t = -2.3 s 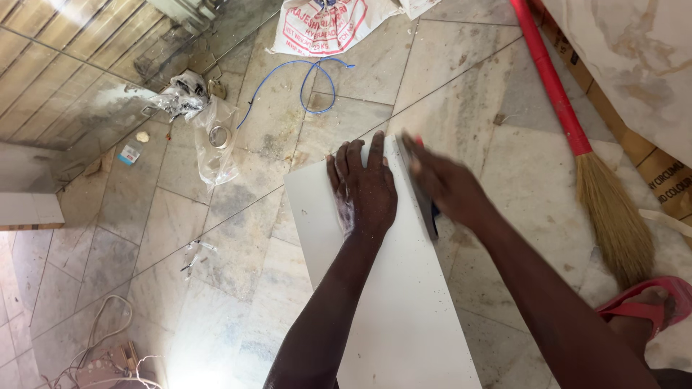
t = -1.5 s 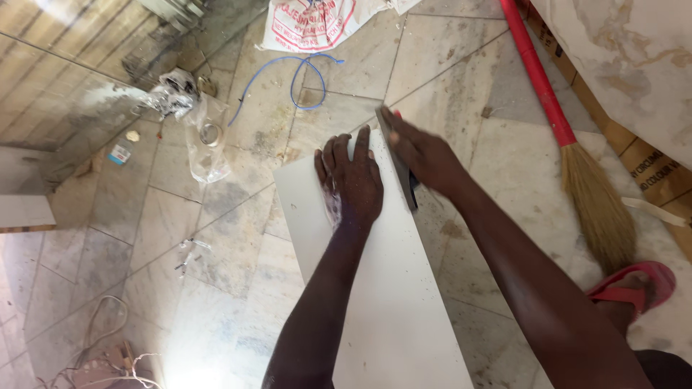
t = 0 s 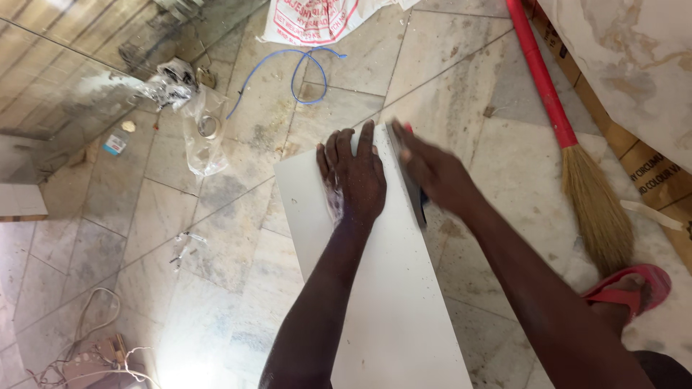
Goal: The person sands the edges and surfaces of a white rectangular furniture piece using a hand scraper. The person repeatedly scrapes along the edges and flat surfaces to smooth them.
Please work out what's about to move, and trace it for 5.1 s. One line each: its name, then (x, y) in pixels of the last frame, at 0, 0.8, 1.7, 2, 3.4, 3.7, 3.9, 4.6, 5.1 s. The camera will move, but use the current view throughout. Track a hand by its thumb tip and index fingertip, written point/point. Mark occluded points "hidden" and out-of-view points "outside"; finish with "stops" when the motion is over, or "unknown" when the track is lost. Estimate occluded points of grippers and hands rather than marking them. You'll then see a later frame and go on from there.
metal hand plane with red knob: (409, 175) (399, 143) (420, 201) (399, 133) (572, 346) (560, 344) (557, 347) (550, 351) (545, 352)
white rectangular furniture piece: (381, 297) (379, 290) (376, 290) (377, 288) (382, 324) (398, 346) (397, 342) (401, 326) (397, 322)
left hand: (374, 151)/(368, 122) (375, 151)/(369, 121) (374, 149)/(367, 120) (376, 150)/(370, 120) (425, 339)/(435, 303) (436, 347)/(447, 337) (444, 375)/(454, 367) outside outside
right hand: (404, 156)/(400, 128) (392, 117)/(386, 89) (415, 184)/(411, 159) (390, 110)/(385, 82) (589, 323)/(573, 285) (574, 326)/(565, 288) (569, 327)/(559, 288) (557, 331)/(551, 292) (552, 337)/(546, 296)

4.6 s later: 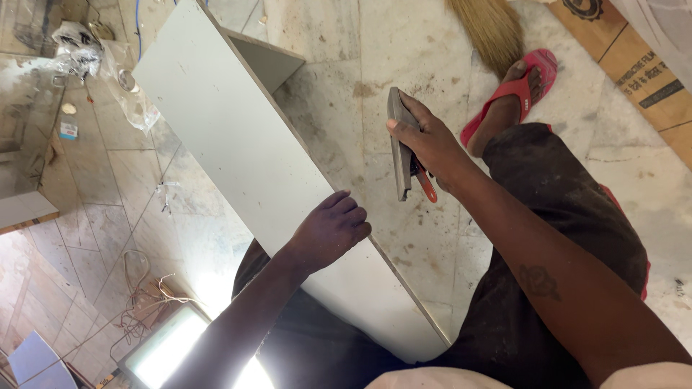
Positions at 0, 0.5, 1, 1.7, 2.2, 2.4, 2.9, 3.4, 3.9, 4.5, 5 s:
metal hand plane with red knob: (403, 146) (401, 149) (401, 183) (422, 276) (348, 161) (327, 130) (390, 229) (304, 91) (484, 128) (465, 136) (415, 151)
white rectangular furniture piece: (272, 178) (269, 176) (272, 169) (281, 163) (273, 139) (275, 142) (262, 139) (269, 148) (273, 150) (287, 164) (288, 157)
left hand: (354, 234)/(360, 231) (367, 256)/(376, 251) (373, 248)/(379, 237) (312, 140)/(288, 110) (308, 131)/(285, 102) (305, 133)/(287, 104) (302, 134)/(283, 105) (310, 140)/(286, 111) (386, 241)/(383, 197) (307, 145)/(286, 107) (392, 269)/(409, 259)
right hand: (390, 123)/(399, 97) (389, 131)/(396, 103) (383, 167)/(381, 134) (411, 265)/(404, 231) (337, 154)/(329, 124) (317, 124)/(309, 92) (384, 224)/(376, 193) (295, 80)/(288, 48) (497, 98)/(486, 75) (487, 106)/(473, 71) (418, 118)/(408, 86)

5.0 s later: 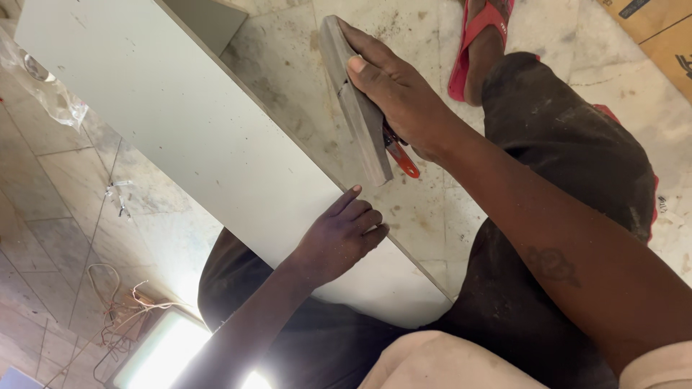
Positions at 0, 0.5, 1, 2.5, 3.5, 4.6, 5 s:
metal hand plane with red knob: (360, 106) (345, 111) (344, 110) (348, 103) (348, 111) (326, 133) (325, 130)
white rectangular furniture piece: (222, 140) (224, 160) (222, 161) (242, 153) (237, 154) (245, 188) (240, 191)
left hand: (365, 241)/(382, 227) (337, 199)/(342, 194) (291, 154)/(298, 148) (383, 237)/(389, 231) (378, 226)/(384, 218) (386, 255)/(382, 223) (373, 220)/(367, 216)
right hand: (354, 65)/(337, 28) (334, 72)/(322, 45) (332, 72)/(323, 44) (338, 66)/(332, 32) (333, 77)/(324, 45) (306, 110)/(293, 83) (304, 107)/(293, 78)

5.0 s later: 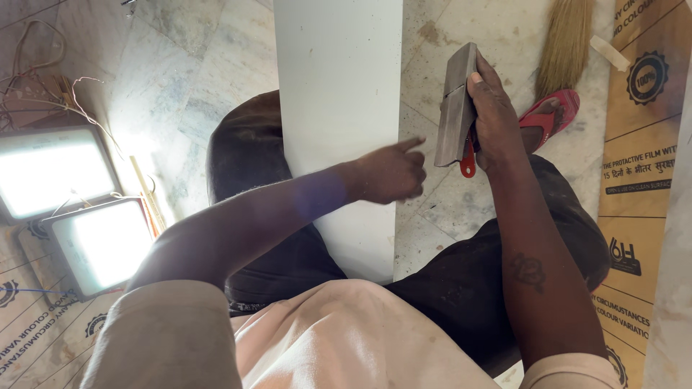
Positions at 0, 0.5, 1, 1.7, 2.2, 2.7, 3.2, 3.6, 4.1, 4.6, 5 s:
metal hand plane with red knob: (456, 106) (456, 116) (470, 101) (509, 77) (468, 119) (465, 116) (455, 18) outside outside (392, 24) outside
white rectangular furniture piece: (338, 86) (343, 81) (335, 64) (353, 78) (333, 59) (338, 44) (328, 15) (328, 11) (320, 6) (321, 6) outside
left hand: (404, 200)/(402, 194) (405, 197)/(420, 178) (385, 177)/(392, 121) (341, 254)/(383, 239) (357, 107)/(380, 52) (370, 110)/(405, 65) outside outside outside outside outside
right hand: (475, 75)/(472, 53) (473, 83)/(470, 61) (499, 64)/(497, 48) (540, 43)/(530, 24) (497, 80)/(489, 76) (490, 70)/(479, 75) outside outside outside (392, 4)/outside outside

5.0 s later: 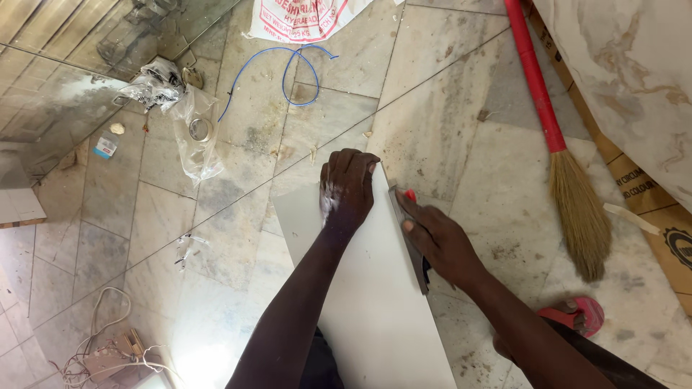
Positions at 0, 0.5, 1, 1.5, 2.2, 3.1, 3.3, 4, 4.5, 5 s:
metal hand plane with red knob: (411, 240) (390, 177) (418, 271) (384, 155) (414, 250) (428, 300) (404, 218) (428, 292) (402, 208) (437, 310)
white rectangular furniture piece: (370, 324) (367, 320) (370, 324) (370, 320) (369, 328) (370, 330) (369, 325) (370, 332) (374, 334) (375, 343)
left hand: (372, 164)/(374, 160) (369, 164)/(370, 163) (362, 164)/(361, 164) (363, 165)/(360, 163) (362, 166)/(361, 168) stops
right hand: (408, 225)/(403, 195) (383, 155)/(378, 129) (413, 245)/(409, 214) (377, 134)/(372, 109) (411, 231)/(406, 202) (425, 278)/(420, 248) (400, 198)/(395, 171) (426, 279)/(424, 248) (399, 194)/(393, 165) (429, 291)/(423, 256)

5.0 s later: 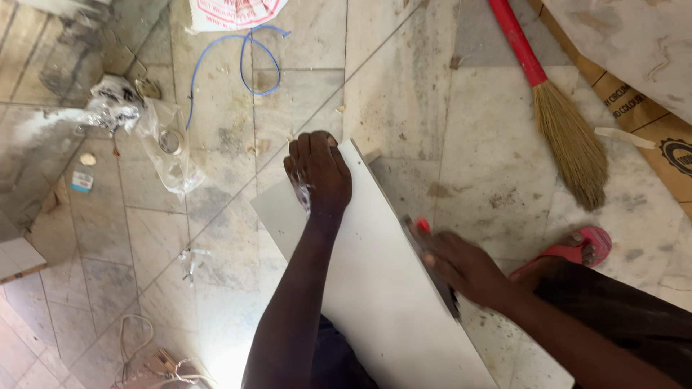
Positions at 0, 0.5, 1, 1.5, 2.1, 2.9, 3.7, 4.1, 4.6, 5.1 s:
metal hand plane with red knob: (432, 268) (345, 115) (413, 236) (360, 89) (450, 220) (447, 204) (417, 250) (419, 258) (416, 260) (402, 232)
white rectangular furniture piece: (378, 313) (381, 302) (377, 300) (378, 299) (372, 295) (369, 302) (368, 303) (373, 299) (368, 299) (369, 291)
left hand: (330, 141)/(331, 141) (328, 141)/(329, 140) (328, 139)/(329, 139) (329, 138)/(330, 137) (350, 148)/(331, 137) (342, 157)/(311, 127) (332, 164)/(315, 136) (356, 199)/(370, 187) (349, 188)/(357, 176) (315, 152)/(311, 144)
right hand: (421, 251)/(409, 218) (330, 99)/(317, 71) (401, 217)/(390, 188) (352, 68)/(344, 35) (447, 196)/(441, 167) (446, 181)/(443, 149) (410, 233)/(397, 203) (410, 242)/(396, 212) (408, 246)/(395, 218) (392, 216)/(380, 187)

